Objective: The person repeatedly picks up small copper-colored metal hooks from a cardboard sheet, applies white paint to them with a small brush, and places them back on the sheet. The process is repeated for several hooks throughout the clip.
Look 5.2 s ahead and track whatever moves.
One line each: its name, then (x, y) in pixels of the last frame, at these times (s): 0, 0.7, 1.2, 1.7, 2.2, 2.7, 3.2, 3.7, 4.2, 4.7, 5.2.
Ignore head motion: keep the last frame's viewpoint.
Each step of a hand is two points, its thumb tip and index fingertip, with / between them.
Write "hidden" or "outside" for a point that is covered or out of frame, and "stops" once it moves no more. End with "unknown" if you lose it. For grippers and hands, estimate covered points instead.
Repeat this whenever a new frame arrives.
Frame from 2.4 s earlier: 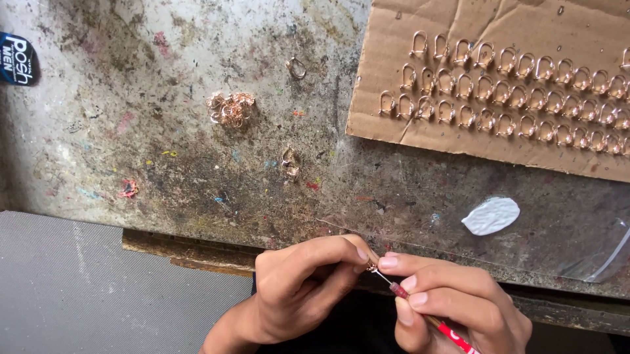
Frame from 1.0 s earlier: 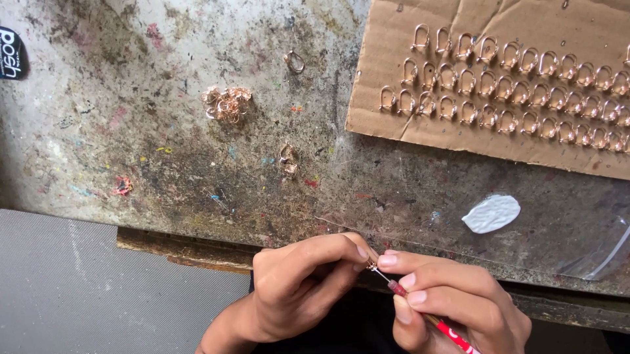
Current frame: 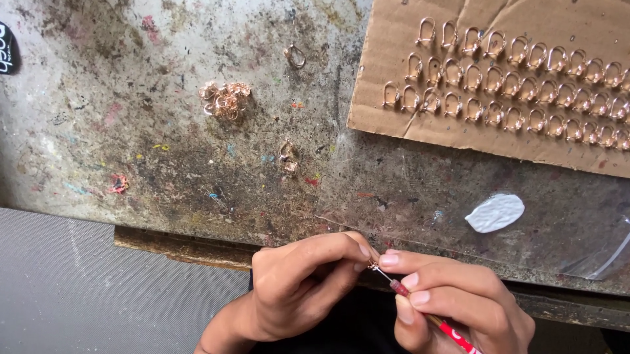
small red-handled paintbrush: (444, 325) (442, 327) (440, 326) (440, 326) (439, 327) (441, 327) (441, 327) (440, 326) (442, 328) (446, 331) (576, 314)
right hand: (401, 298)/(418, 298) (400, 297)/(419, 299) (397, 299)/(416, 299) (398, 299)/(416, 297) (398, 299)/(416, 297) (400, 299)/(418, 299) (400, 302)/(418, 299) (399, 299)/(417, 297) (401, 302)/(419, 301) (408, 302)/(424, 304) (524, 253)/(550, 269)

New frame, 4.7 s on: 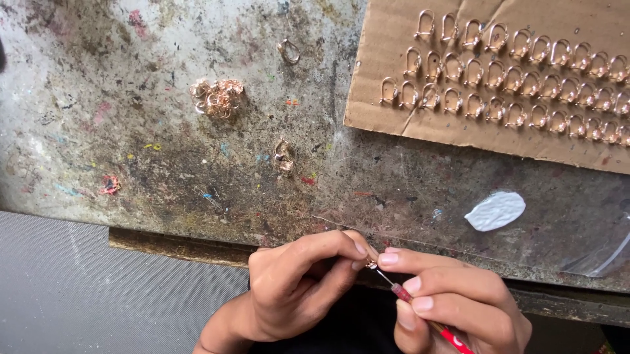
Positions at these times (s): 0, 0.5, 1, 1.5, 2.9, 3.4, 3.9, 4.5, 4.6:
small red-handled paintbrush: (444, 331) (576, 313) (582, 301) (594, 324) (448, 334) (593, 288) (585, 288) (487, 346) (471, 337)
right hand: (405, 303)/(422, 304) (524, 251)/(551, 267) (524, 245)/(539, 255) (532, 275)/(565, 281) (401, 304)/(418, 303) (549, 232)/(566, 247) (539, 234)/(555, 246) (427, 322)/(437, 316) (423, 300)/(433, 301)

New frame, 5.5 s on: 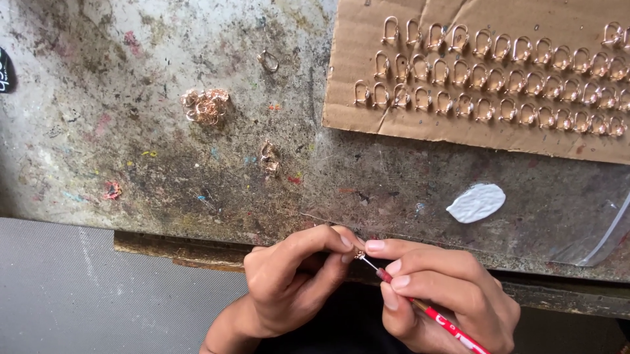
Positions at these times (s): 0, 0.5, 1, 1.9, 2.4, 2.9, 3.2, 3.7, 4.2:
small copper-colored metal hook: (359, 254) (358, 254) (358, 255) (357, 254) (357, 254) (356, 254) (357, 255) (358, 265) (359, 283)
small red-handled paintbrush: (430, 312) (428, 311) (428, 311) (427, 313) (428, 311) (428, 312) (429, 322) outside outside
left hand: (347, 251)/(343, 242) (344, 252)/(343, 242) (343, 251)/(342, 241) (344, 251)/(342, 242) (343, 253)/(343, 242) (342, 252)/(342, 241) (343, 251)/(342, 241) (346, 260)/(345, 253) (348, 276)/(351, 275)
right hand: (386, 280)/(398, 283) (382, 283)/(395, 282) (381, 286)/(397, 283) (382, 287)/(396, 284) (383, 282)/(399, 282) (383, 284)/(399, 285) (388, 293)/(400, 292) (399, 330)/(411, 321) outside

